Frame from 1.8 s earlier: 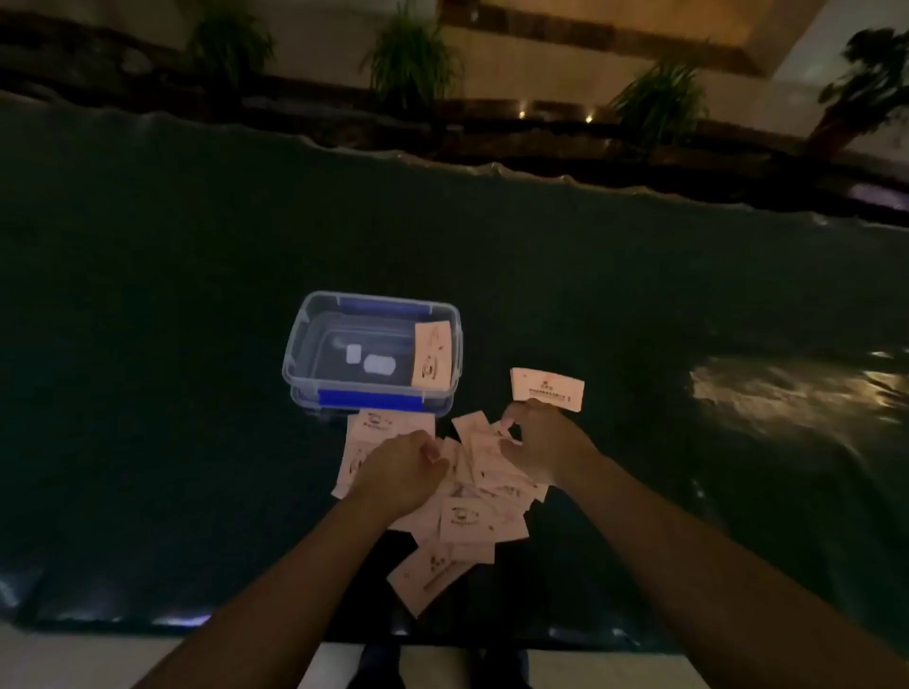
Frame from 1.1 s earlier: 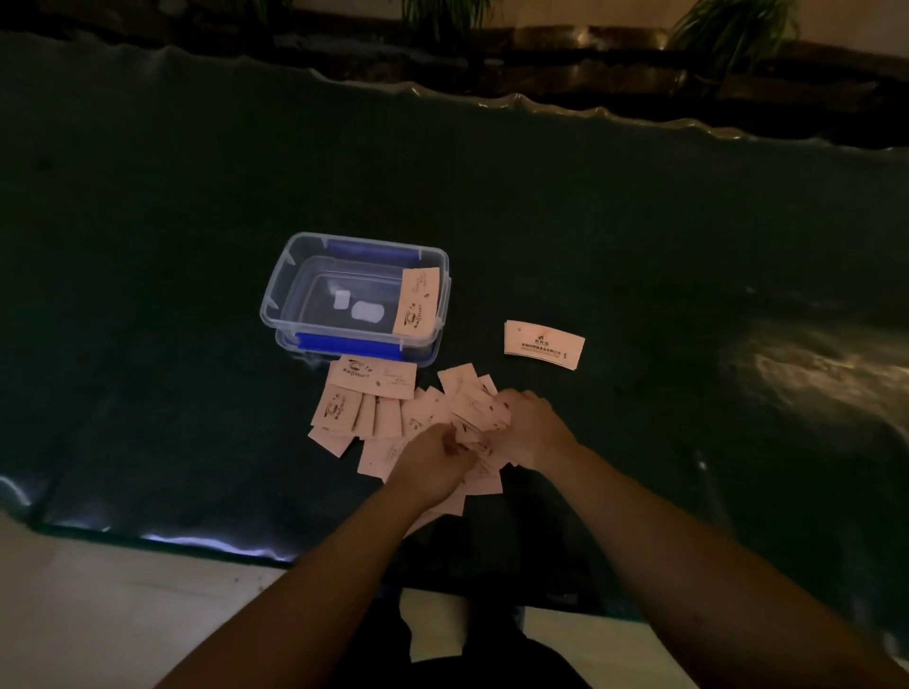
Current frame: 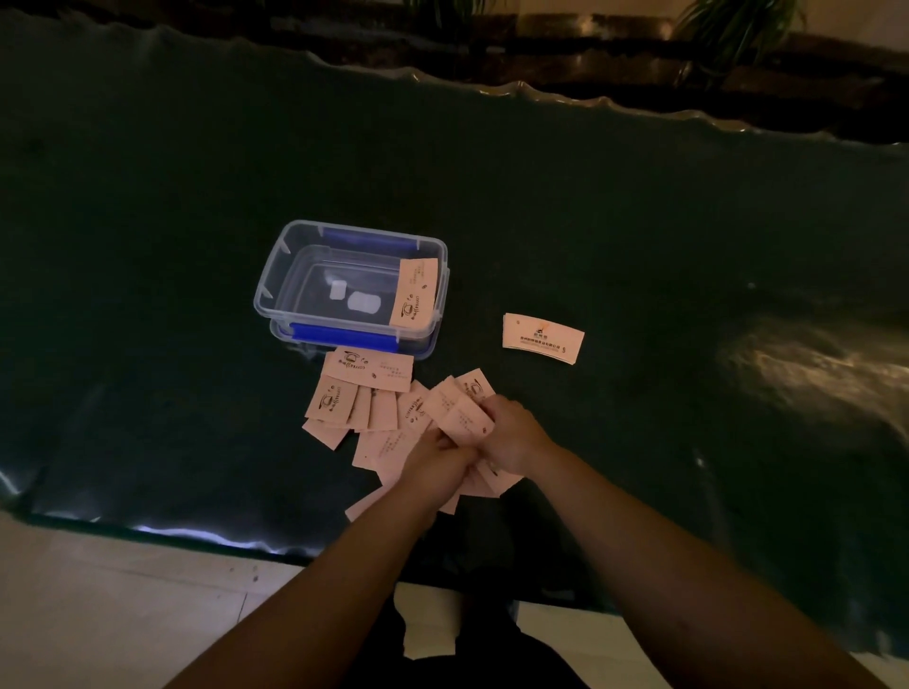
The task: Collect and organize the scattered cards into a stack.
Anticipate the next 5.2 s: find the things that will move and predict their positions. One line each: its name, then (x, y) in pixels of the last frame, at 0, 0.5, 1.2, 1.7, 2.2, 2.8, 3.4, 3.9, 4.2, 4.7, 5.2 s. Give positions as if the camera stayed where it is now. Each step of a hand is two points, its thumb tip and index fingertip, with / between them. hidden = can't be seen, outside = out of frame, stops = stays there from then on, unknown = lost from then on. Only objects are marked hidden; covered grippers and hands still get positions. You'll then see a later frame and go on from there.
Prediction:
bunch of pink printed cards: (457, 415) (485, 416) (495, 453) (495, 494) (492, 479) (487, 476) (505, 476) (534, 453) (526, 431) (513, 465) (529, 448)
left hand: (475, 454)/(471, 430) (498, 469)/(500, 442) (419, 477)/(416, 447) (441, 494)/(439, 445) (466, 496)/(465, 490) (460, 473)/(456, 457) (473, 494)/(442, 449) (501, 492)/(448, 427) (486, 421)/(443, 407) (487, 421)/(478, 417) (491, 447)/(497, 416)
right hand: (464, 443)/(474, 401) (481, 447)/(505, 415) (499, 450)/(510, 429) (500, 481)/(519, 471) (495, 468)/(524, 451) (484, 475)/(504, 454) (506, 459)/(518, 436) (532, 439)/(542, 418) (523, 421)/(530, 397) (517, 459)/(516, 436) (537, 453)/(535, 417)

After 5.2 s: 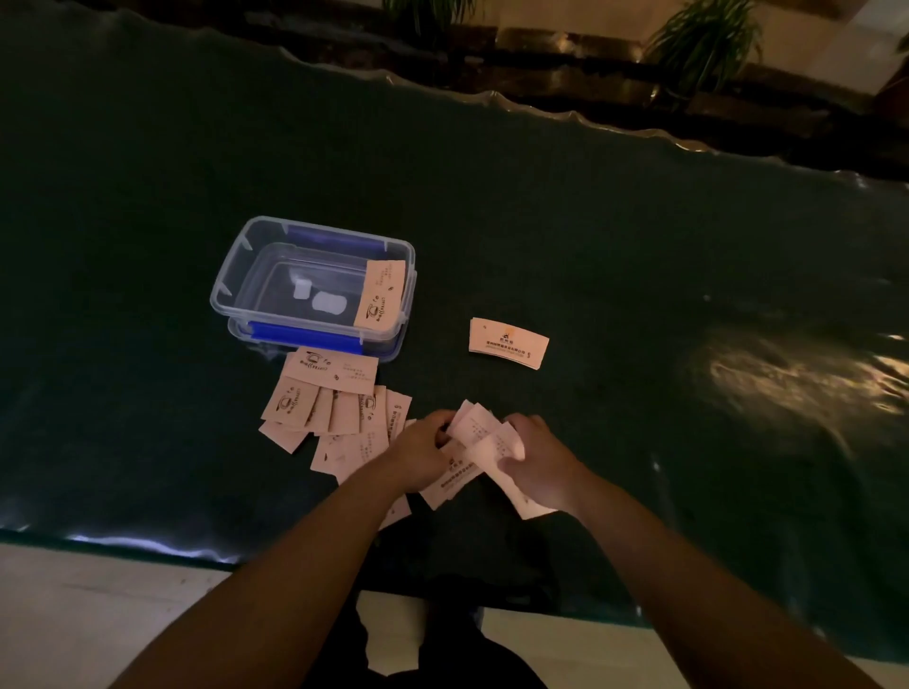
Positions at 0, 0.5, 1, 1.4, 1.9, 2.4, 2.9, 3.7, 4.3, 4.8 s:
bunch of pink printed cards: (491, 452) (458, 465) (449, 458) (385, 502) (375, 507) (411, 464) (473, 449) (445, 441) (419, 452) (406, 453)
left hand: (454, 451)/(461, 420) (428, 452)/(454, 429) (363, 533)/(329, 470) (355, 559)/(338, 498) (337, 539)/(349, 491) (362, 461)/(341, 444) (410, 446)/(349, 434) (391, 464)/(397, 444) (360, 467)/(363, 436) (330, 469)/(317, 444)
right hand: (499, 457)/(499, 421) (480, 478)/(453, 444) (456, 471)/(441, 434) (408, 509)/(383, 471) (405, 513)/(370, 467) (420, 477)/(404, 433) (473, 450)/(473, 409) (462, 448)/(442, 411) (439, 458)/(411, 429) (409, 460)/(397, 422)

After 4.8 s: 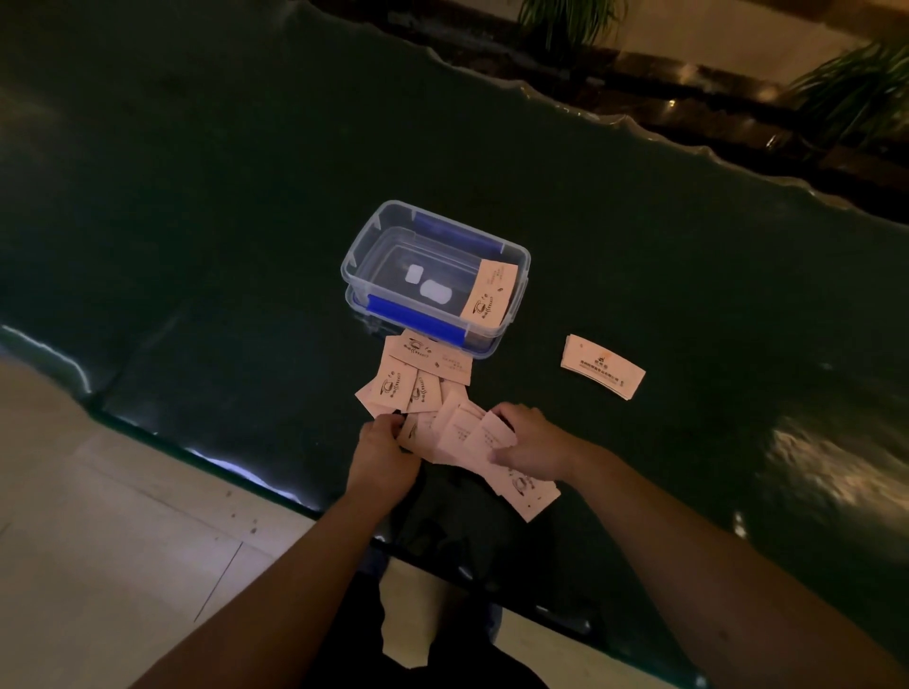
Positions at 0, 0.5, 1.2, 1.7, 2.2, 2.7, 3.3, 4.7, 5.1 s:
bunch of pink printed cards: (486, 450) (497, 463) (489, 483) (528, 491) (528, 456) (504, 431) (458, 406) (469, 436) (466, 415)
left hand: (412, 446)/(404, 421) (423, 438)/(414, 423) (453, 495)/(470, 489) (405, 355)/(389, 342) (407, 374)/(409, 370) (394, 416)/(390, 423) (406, 393)/(392, 383) (450, 420)/(453, 406) (441, 400)/(453, 393)
right hand: (489, 458)/(481, 418) (498, 462)/(499, 432) (489, 470)/(490, 445) (529, 475)/(530, 444) (529, 443)/(528, 417) (503, 415)/(502, 391) (464, 400)/(467, 372) (467, 431)/(486, 394) (467, 412)/(486, 373)

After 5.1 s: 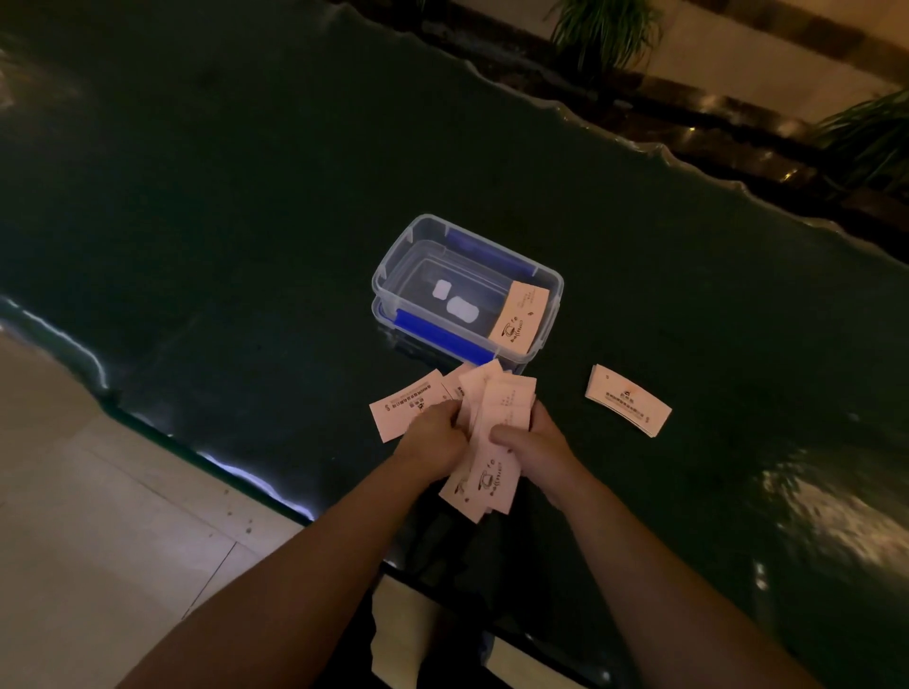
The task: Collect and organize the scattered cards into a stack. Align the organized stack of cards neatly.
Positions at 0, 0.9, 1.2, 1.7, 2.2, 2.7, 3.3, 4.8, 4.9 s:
bunch of pink printed cards: (489, 440) (469, 443) (470, 450) (455, 437) (445, 447) (523, 447) (659, 456) (635, 397) (635, 397)
left hand: (464, 423)/(476, 416) (431, 433)/(422, 424) (420, 427)/(427, 426) (463, 393)/(458, 420) (452, 413)/(452, 418) (508, 414)/(513, 413) (652, 430)/(643, 417) (643, 375)/(593, 371) (639, 373)/(603, 376)
right hand: (490, 439)/(510, 398) (473, 435)/(488, 422) (479, 443)/(483, 428) (459, 422)/(466, 405) (455, 410)/(462, 402) (579, 431)/(546, 428) (722, 471)/(725, 450) (662, 392)/(669, 398) (660, 388)/(673, 396)

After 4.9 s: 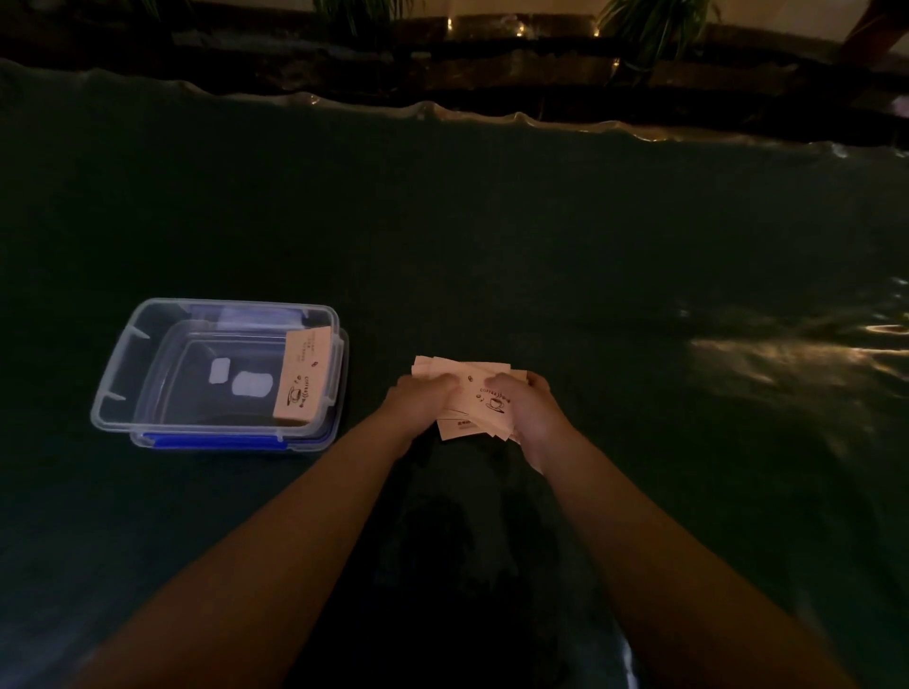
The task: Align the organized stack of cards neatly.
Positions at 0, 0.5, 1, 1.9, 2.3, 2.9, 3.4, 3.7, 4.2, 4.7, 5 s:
bunch of pink printed cards: (469, 398) (464, 412) (456, 439) (447, 460) (440, 464) (429, 475) (423, 467) (418, 471) (421, 465) (415, 462) (421, 477)
left hand: (456, 376)/(434, 387) (450, 396)/(440, 404) (438, 420)/(404, 400) (465, 509)/(435, 421) (449, 528)/(426, 423) (445, 537)/(409, 415) (443, 517)/(425, 434) (440, 535)/(404, 413) (441, 511)/(427, 435) (427, 525)/(412, 437) (419, 521)/(419, 452)
right hand: (485, 382)/(510, 375) (482, 396)/(494, 390) (475, 456)/(483, 431) (444, 532)/(447, 437) (427, 532)/(448, 438) (429, 538)/(441, 434) (415, 520)/(435, 431) (420, 534)/(436, 429) (418, 515)/(420, 433) (423, 534)/(451, 450) (433, 540)/(449, 467)

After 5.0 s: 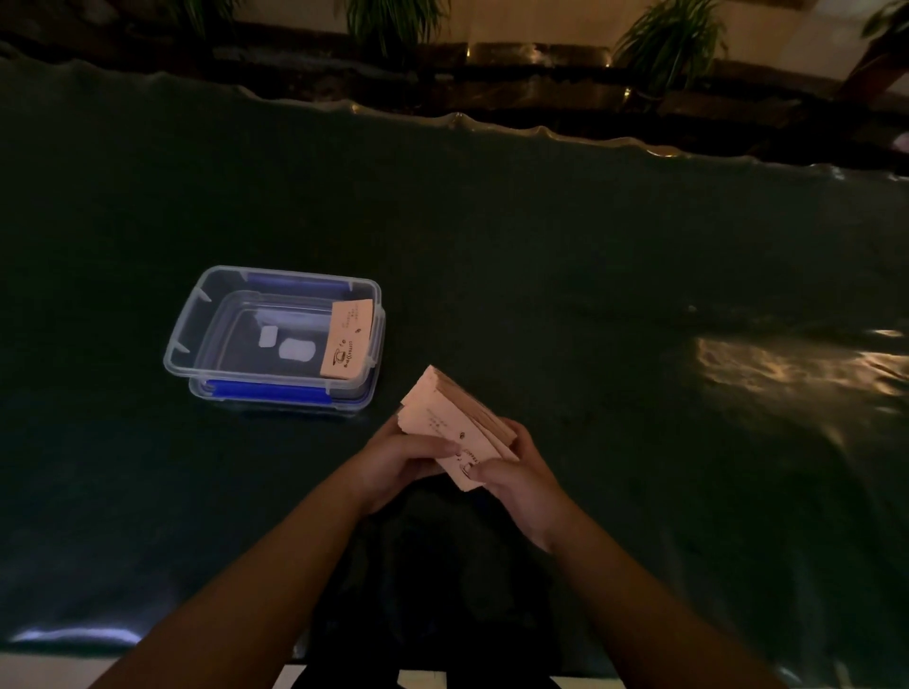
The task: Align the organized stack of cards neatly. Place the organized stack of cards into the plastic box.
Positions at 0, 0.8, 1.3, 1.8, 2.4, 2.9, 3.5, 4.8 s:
bunch of pink printed cards: (454, 428) (465, 442) (466, 441) (467, 449) (465, 447) (428, 399) (285, 303) (288, 330)
left hand: (456, 459)/(452, 408) (448, 484)/(425, 383) (449, 484)/(428, 396) (449, 488)/(429, 406) (446, 492)/(435, 416) (401, 426)/(400, 365) (261, 299)/(275, 286) (281, 318)/(288, 323)
right hand: (465, 481)/(478, 426) (485, 484)/(511, 398) (486, 484)/(518, 405) (487, 490)/(513, 425) (485, 497)/(502, 433) (442, 470)/(459, 401) (283, 298)/(308, 282) (290, 324)/(297, 328)

